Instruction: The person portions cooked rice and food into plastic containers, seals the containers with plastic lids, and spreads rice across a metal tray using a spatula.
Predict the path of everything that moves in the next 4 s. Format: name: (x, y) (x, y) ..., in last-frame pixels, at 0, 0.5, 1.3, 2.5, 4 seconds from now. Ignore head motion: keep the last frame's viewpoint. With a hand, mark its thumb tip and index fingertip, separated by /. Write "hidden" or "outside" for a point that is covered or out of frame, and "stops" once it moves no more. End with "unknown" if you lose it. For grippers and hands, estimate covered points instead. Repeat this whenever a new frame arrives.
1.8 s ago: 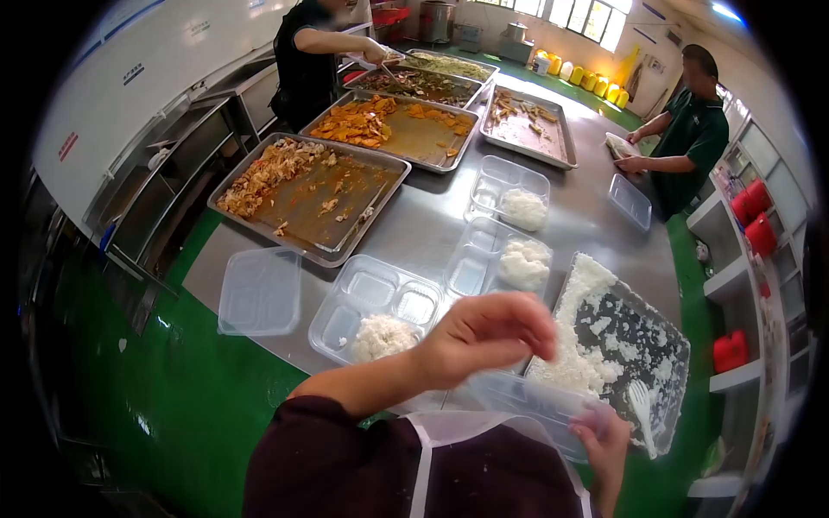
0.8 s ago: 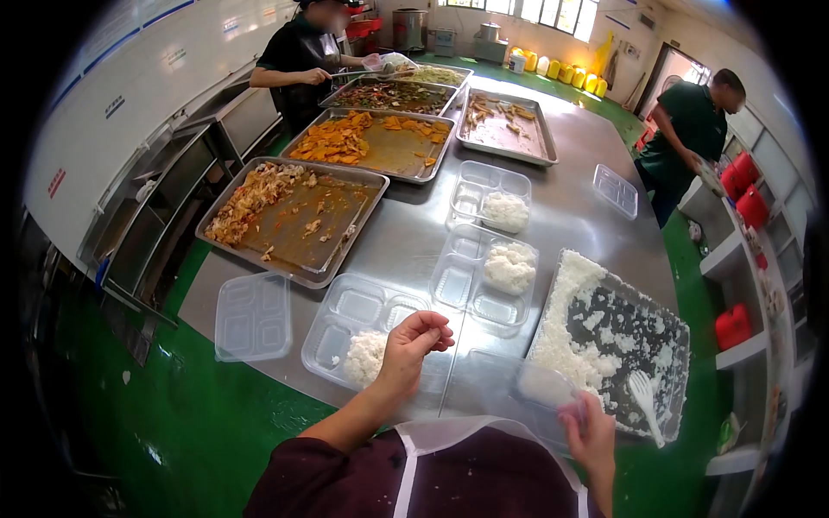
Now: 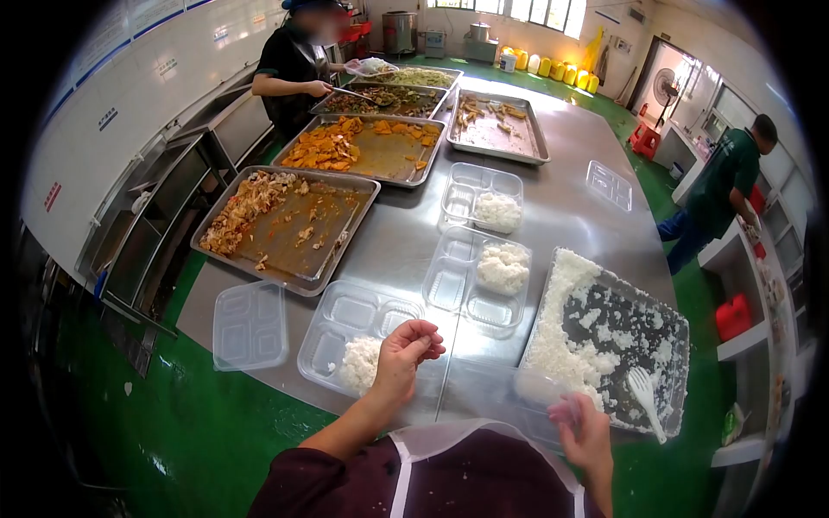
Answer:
large clear plastic lid: (514, 404) (508, 398) (507, 402) (503, 390) (548, 371)
left hand: (428, 338)/(431, 331) (429, 335)/(432, 329) (451, 354)/(456, 337) (458, 363)/(460, 351) (414, 311)/(423, 305)
right hand: (563, 421)/(567, 400) (568, 417)/(573, 403) (566, 420)/(565, 402) (566, 416)/(563, 404) (589, 413)/(594, 398)

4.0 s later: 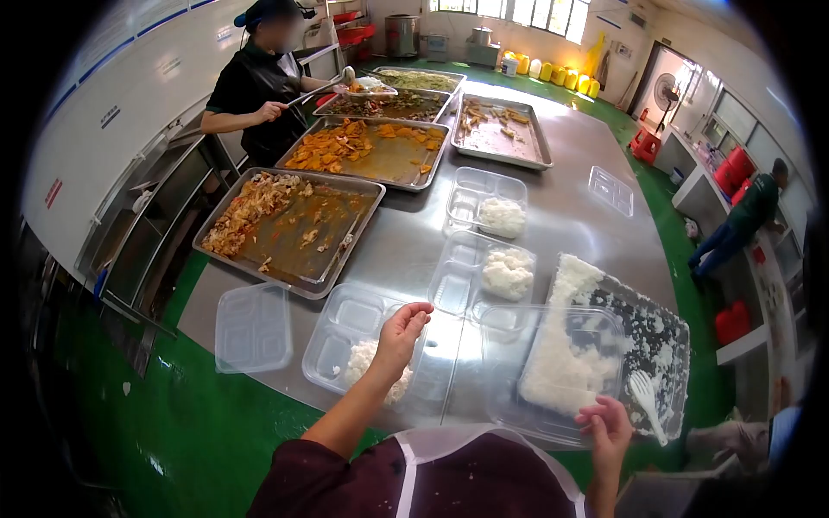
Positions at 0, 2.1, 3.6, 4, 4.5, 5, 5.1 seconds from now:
large clear plastic lid: (554, 373) (644, 310) (609, 380) (575, 381) (651, 387) (689, 473) (687, 479)
left hand: (423, 314)/(431, 308) (576, 331)/(578, 340) (586, 474)/(588, 466) (599, 474)/(608, 469) (570, 453)/(566, 457) (550, 475)/(556, 471) (541, 482)/(558, 473)
right hand: (595, 415)/(600, 399) (673, 361)/(665, 359) (628, 470)/(617, 466) (641, 459)/(633, 469) (668, 460)/(666, 463) outside outside

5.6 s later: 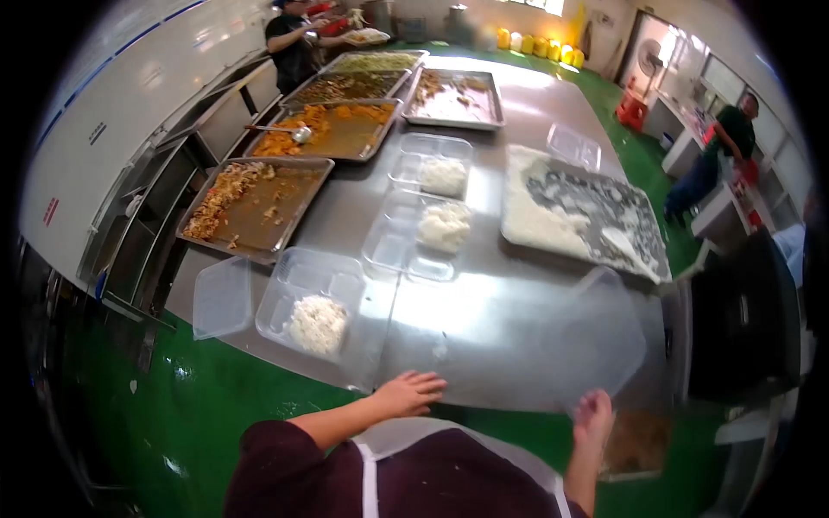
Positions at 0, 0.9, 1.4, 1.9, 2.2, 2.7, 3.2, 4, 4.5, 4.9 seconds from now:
large clear plastic lid: (595, 339) (572, 337) (572, 337) (572, 337) hidden hidden hidden hidden hidden hidden
left hand: (428, 411)/(440, 396) (482, 392)/(492, 373) (491, 407)/(503, 386) (587, 466)/(587, 459) (713, 494)/(715, 490) (731, 477)/(731, 472) (764, 432)/(764, 428) (790, 325)/(791, 321) (792, 287)/(792, 282) (781, 280)/(783, 272)
right hand: (603, 395)/(600, 393) (555, 470)/(565, 461) outside outside outside unknown

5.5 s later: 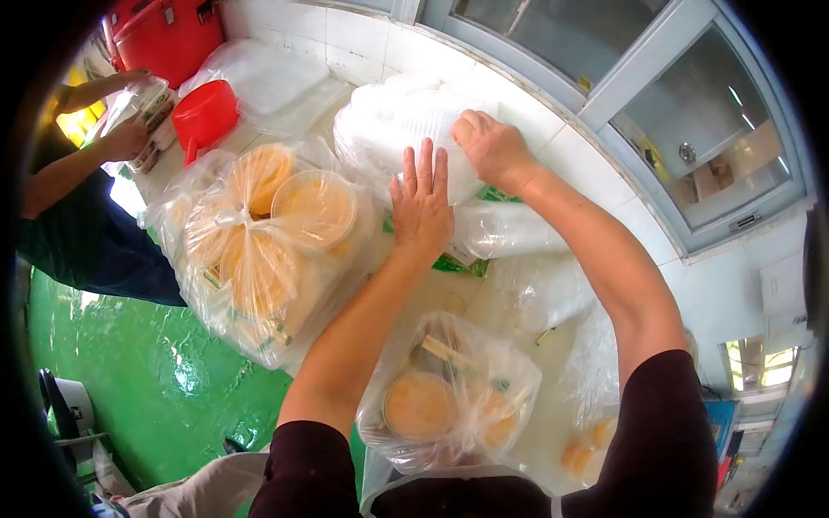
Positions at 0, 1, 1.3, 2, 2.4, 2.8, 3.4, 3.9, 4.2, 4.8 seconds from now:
clear four-compartment plastic container: (414, 129) outside hidden hidden hidden hidden hidden hidden hidden hidden
left hand: (445, 204)/(443, 151) (688, 65)/(677, 26) unknown

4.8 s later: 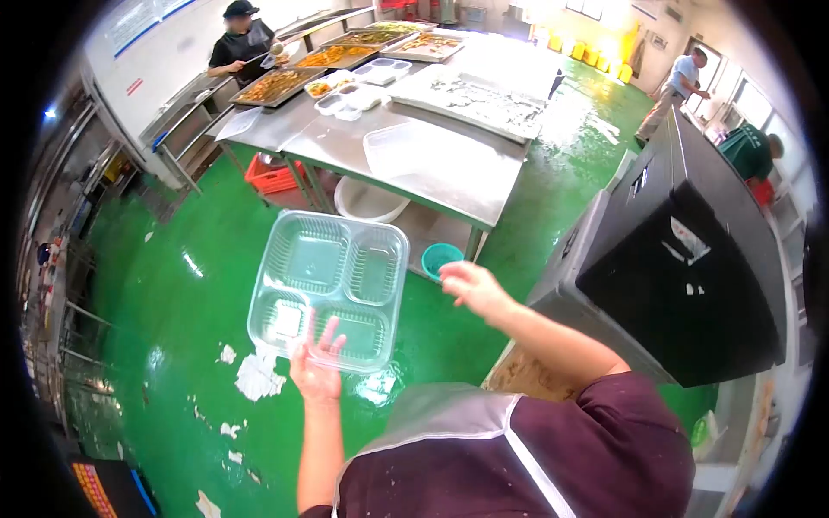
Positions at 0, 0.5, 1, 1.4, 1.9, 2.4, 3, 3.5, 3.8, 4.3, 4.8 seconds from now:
clear four-compartment plastic container: (329, 290) (324, 140) (332, 81) (348, 58) (362, 60) (370, 59) (381, 60) (383, 60) (387, 54) (387, 45) (412, 64)
white slotted rice spatula: hidden (481, 99) (484, 95) (407, 71) (422, 77) (452, 92) (448, 65) (456, 88) (440, 86) (443, 74) (465, 62)
left hand: (301, 344)/(298, 318) (292, 157)/(305, 151) (299, 84)/(315, 85) (321, 62)/(335, 63) (335, 62)/(348, 64) (342, 61)/(355, 65) (354, 59)/(365, 62) (357, 54)/(368, 58) (364, 48)/(375, 54) (367, 38)/(375, 47) (398, 43)/(403, 62)
right hand: (447, 283)/(442, 272) (498, 108)/(499, 109) (497, 109)/(502, 107) (424, 87)/(426, 87) (433, 93)/(436, 96) (465, 109)/(467, 112) (460, 83)/(462, 87) (474, 95)/(479, 99) (453, 98)/(455, 102) (456, 85)/(456, 89) (477, 73)/(474, 78)

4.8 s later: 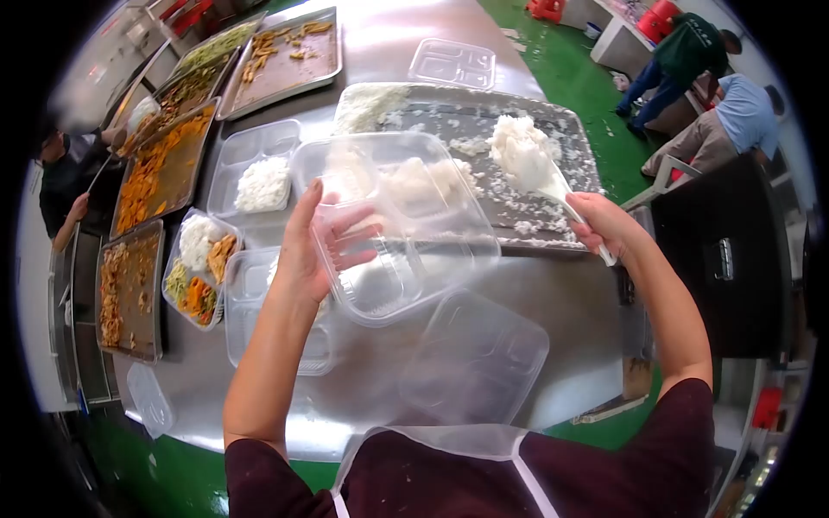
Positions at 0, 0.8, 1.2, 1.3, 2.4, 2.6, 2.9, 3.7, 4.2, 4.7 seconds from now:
large clear plastic lid: (471, 361) (471, 361) (471, 361) (471, 361) (471, 361) (471, 361) (471, 361) (471, 361) (471, 361) (493, 367)
clear four-compartment plastic container: (394, 223) (506, 241) (496, 243) (497, 248) (495, 321) (490, 338) (406, 345) (141, 402) (120, 393) (104, 365)
white slotted rice spatula: (554, 185) (512, 179) (488, 195) (485, 202) (476, 220) (467, 224) (539, 154) (503, 240) stops
left hand: (316, 181)/(341, 197) (455, 196)/(471, 206) (449, 201)/(464, 200) (448, 210)/(464, 204) (421, 290)/(458, 255) (411, 301)/(451, 264) (328, 337)/(359, 301) (132, 436)/(130, 409) (116, 437)/(116, 408) (99, 405)/(100, 376)
right hand: (567, 196)/(567, 213) (577, 218)/(576, 206) (563, 232)/(543, 198) (559, 236)/(539, 205) (555, 252)/(540, 251) (548, 263)/(531, 262) (568, 211)/(560, 187) (343, 401)/(335, 381) (361, 449)/(357, 438) (511, 429)/(519, 428)

